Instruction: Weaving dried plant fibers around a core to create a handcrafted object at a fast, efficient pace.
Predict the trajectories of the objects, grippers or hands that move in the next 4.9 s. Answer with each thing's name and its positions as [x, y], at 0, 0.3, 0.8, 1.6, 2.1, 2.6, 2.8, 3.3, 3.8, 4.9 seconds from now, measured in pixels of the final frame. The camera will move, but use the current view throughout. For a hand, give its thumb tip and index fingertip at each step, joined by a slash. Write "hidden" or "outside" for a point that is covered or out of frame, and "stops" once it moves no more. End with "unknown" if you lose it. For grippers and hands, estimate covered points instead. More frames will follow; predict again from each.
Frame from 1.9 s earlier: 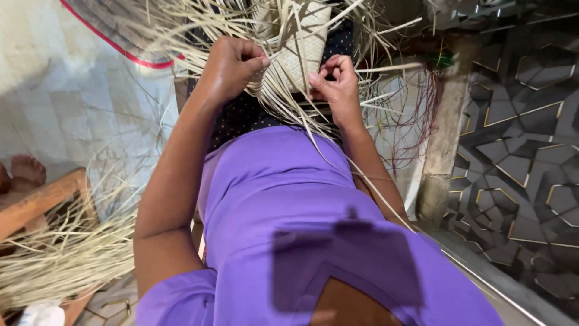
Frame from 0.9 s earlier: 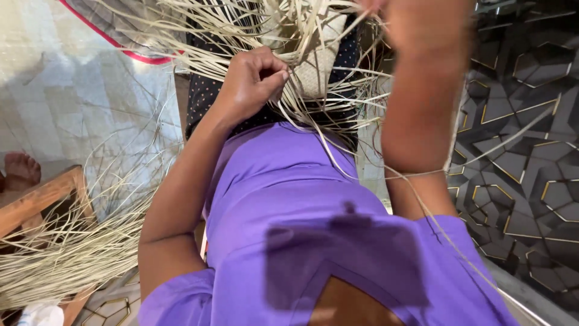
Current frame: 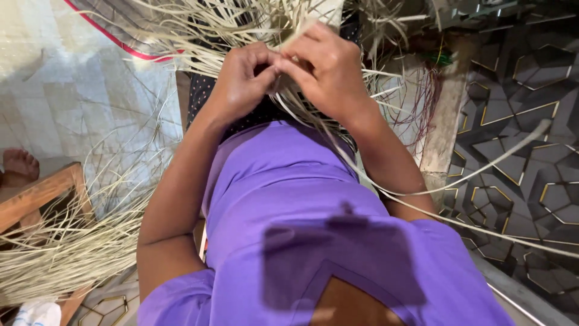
partly woven straw pouch with loose fiber strands: [300, 47] [303, 42] [304, 38] [298, 30] [295, 32] [303, 40] [303, 40] [303, 40] [300, 43] [305, 29]
left hand: [276, 72]/[282, 74] [282, 74]/[282, 79] [282, 68]/[282, 75] [278, 62]/[278, 65] [279, 59]/[279, 68] [287, 65]/[286, 72] [288, 65]/[286, 70] [280, 62]/[282, 56] [282, 62]/[283, 60] [284, 53]/[284, 59]
right hand: [279, 62]/[287, 64] [294, 96]/[294, 95] [300, 92]/[300, 94] [280, 49]/[284, 46] [291, 90]/[299, 95] [301, 89]/[309, 90] [303, 75]/[307, 87] [304, 45]/[321, 37] [294, 58]/[296, 50] [286, 50]/[289, 41]

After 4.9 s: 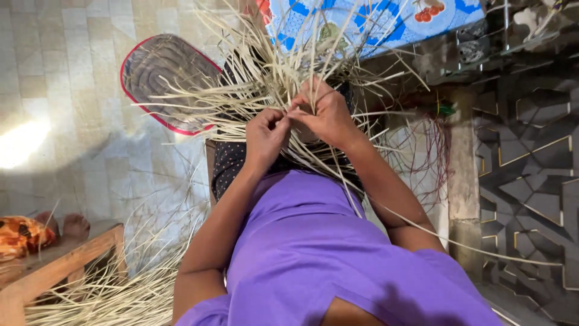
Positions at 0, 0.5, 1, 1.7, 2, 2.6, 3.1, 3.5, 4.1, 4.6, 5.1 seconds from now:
partly woven straw pouch with loose fiber strands: [302, 101] [301, 109] [300, 110] [290, 112] [296, 110] [294, 111] [298, 107] [311, 113] [304, 111] [305, 107] [304, 112]
left hand: [287, 120]/[287, 124] [285, 119]/[284, 129] [288, 118]/[287, 131] [280, 123]/[276, 139] [285, 115]/[282, 131] [283, 120]/[279, 118] [284, 113]/[287, 114] [301, 117]/[297, 129] [282, 122]/[281, 134] [287, 110]/[283, 110] [285, 129]/[283, 128]
right hand: [288, 117]/[290, 111] [295, 131]/[301, 128] [560, 141]/[565, 134] [316, 74]/[324, 38] [332, 116]/[333, 111] [290, 114]/[283, 111] [290, 115]/[300, 115] [185, 200]/[204, 198] [213, 198]/[202, 179] [305, 121]/[324, 141] [294, 133]/[294, 142]

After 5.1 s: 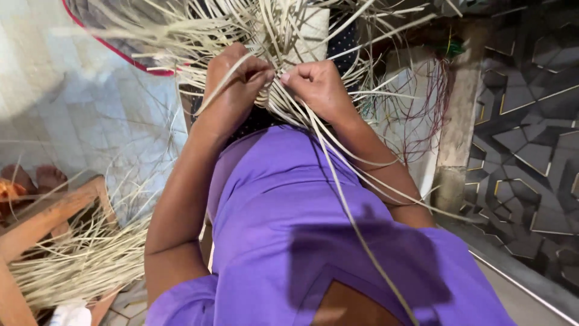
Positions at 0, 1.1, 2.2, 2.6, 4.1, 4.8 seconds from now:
partly woven straw pouch with loose fiber strands: [295, 49] [283, 48] [287, 55] [287, 55] [286, 49] [283, 47]
left hand: [270, 73]/[269, 71] [266, 78]/[266, 82] [272, 83]/[274, 87] [272, 84]/[273, 82] [271, 77]/[275, 77] [269, 81]/[272, 76]
right hand: [282, 78]/[282, 89] [257, 65]/[265, 71] [279, 84]/[275, 91] [272, 62]/[268, 53] [293, 95]/[295, 100] [261, 27]/[262, 33]

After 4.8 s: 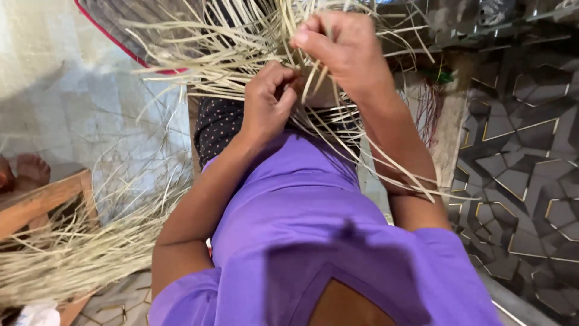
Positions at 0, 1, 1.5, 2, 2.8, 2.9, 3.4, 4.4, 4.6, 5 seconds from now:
partly woven straw pouch with loose fiber strands: [312, 60] [305, 65] [309, 65] [310, 67] [307, 68] [305, 67] [306, 64] [323, 65] [321, 66] [315, 60]
left hand: [293, 89]/[296, 85] [287, 80]/[286, 84] [288, 79]/[286, 87] [293, 78]/[289, 91] [293, 81]/[289, 77] [293, 82]/[290, 80] [292, 83]/[289, 72] [311, 81]/[302, 100] [312, 78]/[304, 97] [266, 82]/[261, 70]
right hand: [297, 39]/[296, 45] [293, 67]/[295, 63] [310, 103]/[332, 103] [394, 82]/[380, 91] [481, 111]/[497, 87] [419, 86]/[450, 41] [304, 86]/[291, 59] [206, 167]/[204, 177] [211, 180]/[207, 188] [249, 134]/[238, 138]

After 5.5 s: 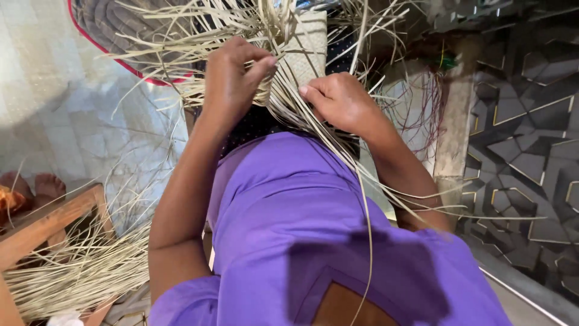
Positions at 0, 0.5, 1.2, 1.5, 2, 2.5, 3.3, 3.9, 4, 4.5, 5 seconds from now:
partly woven straw pouch with loose fiber strands: [294, 53] [294, 59] [286, 58] [284, 56] [285, 56] [291, 60] [284, 59] [281, 58] [282, 56] [285, 60] [287, 60]
left hand: [268, 60]/[267, 60] [268, 82]/[269, 78] [266, 90]/[266, 96] [257, 95]/[258, 101] [265, 93]/[267, 98] [273, 85]/[275, 87] [264, 86]/[268, 79] [265, 80]/[268, 86] [266, 82]/[267, 88] [267, 83]/[266, 93] [273, 86]/[272, 93]
right hand: [304, 88]/[316, 112] [282, 88]/[281, 98] [272, 78]/[265, 68] [248, 75]/[255, 79] [275, 110]/[281, 116] [291, 107]/[295, 103] [260, 65]/[262, 60] [282, 101]/[299, 105] [279, 93]/[298, 100] [291, 89]/[296, 96] [288, 99]/[294, 101]

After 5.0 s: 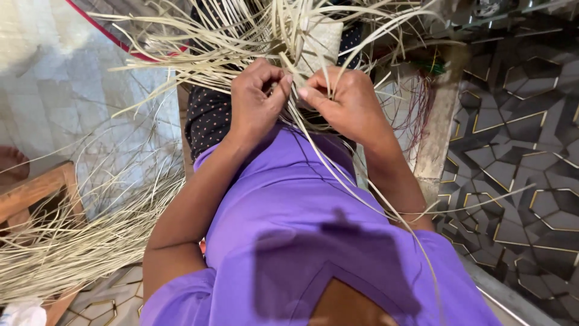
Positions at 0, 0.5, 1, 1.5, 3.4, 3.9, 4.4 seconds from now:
left hand: [288, 81]/[286, 88] [282, 75]/[282, 82] [280, 73]/[277, 82] [278, 75]/[280, 77] [290, 63]/[284, 71] [292, 55]/[286, 70] [289, 58]/[278, 52]
right hand: [303, 96]/[309, 99] [312, 81]/[333, 73] [302, 61]/[306, 57] [289, 42]/[294, 47] outside [370, 138]/[378, 145] [299, 57]/[288, 42]

